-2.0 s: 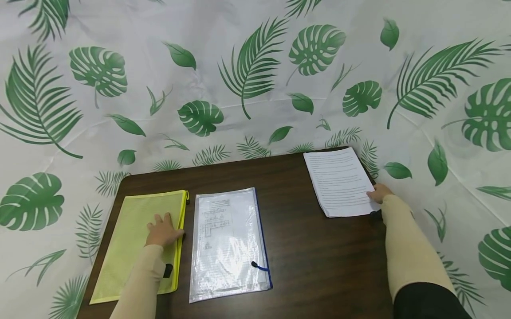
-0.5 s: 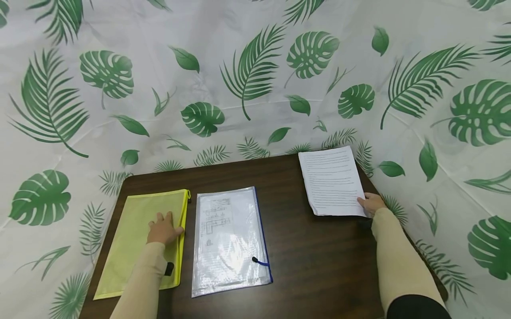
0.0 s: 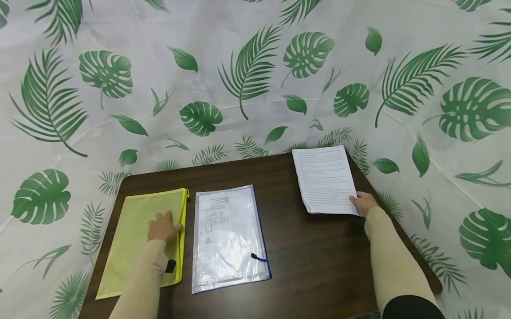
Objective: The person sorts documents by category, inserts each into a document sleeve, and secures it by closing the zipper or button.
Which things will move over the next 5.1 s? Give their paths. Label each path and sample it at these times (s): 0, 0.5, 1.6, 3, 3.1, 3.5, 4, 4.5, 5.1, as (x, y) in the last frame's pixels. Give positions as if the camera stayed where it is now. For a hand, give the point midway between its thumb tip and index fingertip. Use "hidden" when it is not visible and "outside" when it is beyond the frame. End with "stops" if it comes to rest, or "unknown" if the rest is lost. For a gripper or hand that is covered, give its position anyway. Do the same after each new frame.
stack of white printed papers: (324, 180) (317, 180) (282, 188) (240, 207) (237, 207) (226, 214) (216, 216) (207, 220) (203, 221)
right hand: (355, 195) (347, 195) (311, 203) (271, 214) (268, 214) (258, 218) (246, 217) (237, 225) (230, 224)

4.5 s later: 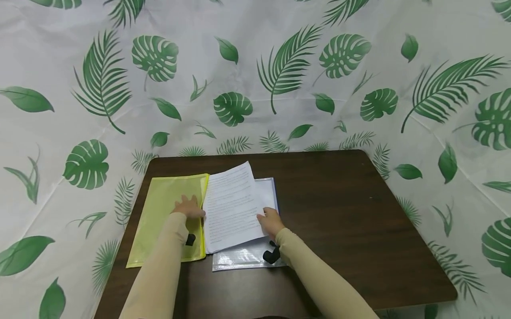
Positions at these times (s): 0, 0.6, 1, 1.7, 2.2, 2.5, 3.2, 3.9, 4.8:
stack of white printed papers: (232, 207) (229, 207) (226, 205) (222, 208) (222, 213) (220, 212) (215, 211) (210, 211) (209, 208)
right hand: (260, 214) (255, 212) (250, 206) (243, 216) (243, 216) (246, 215) (241, 217) (236, 216) (237, 214)

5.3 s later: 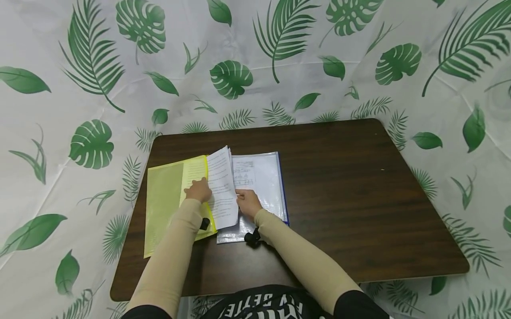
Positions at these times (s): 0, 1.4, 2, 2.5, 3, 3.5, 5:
stack of white printed papers: (211, 191) (208, 193) (209, 192) (206, 191) (204, 192) (205, 193) (200, 193)
right hand: (239, 195) (237, 196) (236, 195) (233, 195) (232, 195) (233, 193) (228, 189)

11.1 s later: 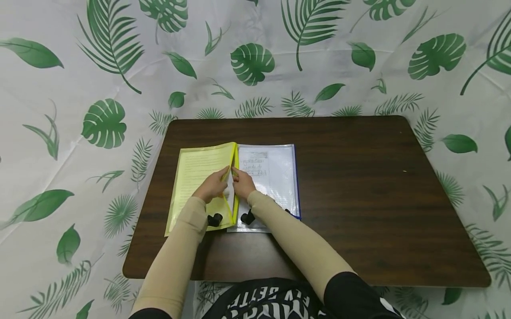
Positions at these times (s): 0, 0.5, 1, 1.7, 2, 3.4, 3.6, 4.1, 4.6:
stack of white printed papers: (204, 186) (203, 190) (203, 192) (204, 192) (207, 194) (207, 201) (207, 201) (207, 202) (207, 207)
yellow zippered document sleeve: (204, 187) (202, 191) (203, 193) (202, 193) (203, 195) (201, 202) (201, 202) (199, 203) (199, 207)
left hand: (230, 173) (229, 178) (232, 181) (230, 148) (236, 146) (233, 154) stops
right hand: (235, 173) (243, 149) (238, 147) (238, 148) (239, 149) (236, 169) (236, 171) (236, 177) (235, 186)

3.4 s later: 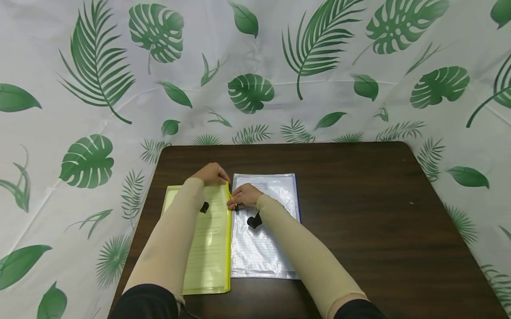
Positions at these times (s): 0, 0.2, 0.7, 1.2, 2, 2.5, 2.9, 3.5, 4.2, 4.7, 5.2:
stack of white printed papers: (203, 237) (203, 238) (202, 240) (203, 245) (202, 247) (204, 247) (206, 248) (204, 249) stops
right hand: (233, 199) (234, 202) (234, 209) (233, 219) (233, 230) (235, 240) (237, 247) (234, 254) (234, 263) (236, 269) (238, 274)

